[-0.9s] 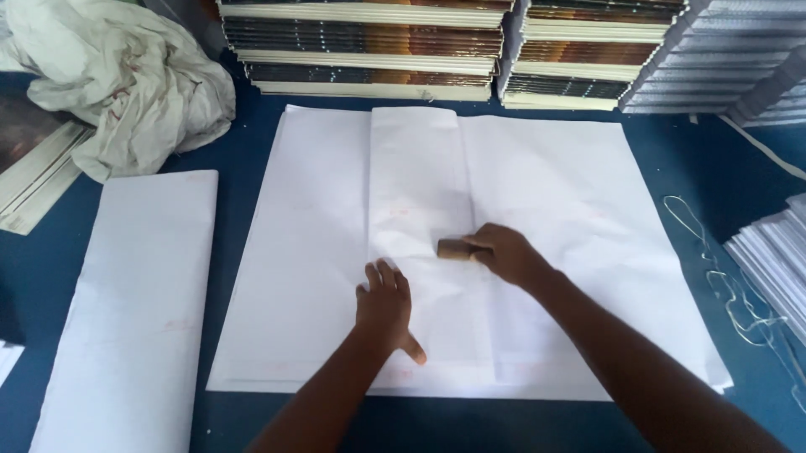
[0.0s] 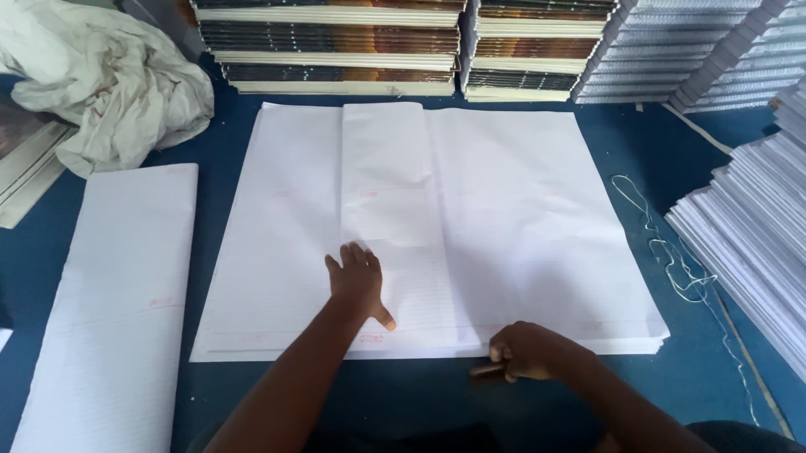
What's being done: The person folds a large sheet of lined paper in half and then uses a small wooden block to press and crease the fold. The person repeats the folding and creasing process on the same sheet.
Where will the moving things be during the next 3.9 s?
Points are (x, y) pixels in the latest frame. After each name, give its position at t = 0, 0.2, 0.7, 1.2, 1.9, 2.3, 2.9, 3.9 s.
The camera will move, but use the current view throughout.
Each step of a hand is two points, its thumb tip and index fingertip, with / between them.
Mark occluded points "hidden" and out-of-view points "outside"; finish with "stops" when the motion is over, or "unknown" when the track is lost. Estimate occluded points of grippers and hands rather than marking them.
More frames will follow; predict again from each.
small brown wooden block: (494, 370) (501, 381) (507, 378) (511, 395) stops
folded sheet of white lined paper: (393, 220) (393, 220) (387, 223) (380, 224) (353, 204) (360, 194) (415, 139) (357, 84)
left hand: (386, 331)/(363, 254) (410, 307)/(395, 251) (447, 252)/(422, 212) (429, 233)/(413, 198) (358, 175)/(362, 152) (350, 154)/(355, 152) (365, 120)/(348, 103) (265, 48)/(268, 63)
right hand: (508, 382)/(496, 366) (521, 385)/(508, 374) (513, 379)/(511, 366) (500, 372)/(515, 370) (372, 341)/(364, 264) (375, 351)/(405, 273) (500, 150)/(509, 149) (369, 126)/(388, 95)

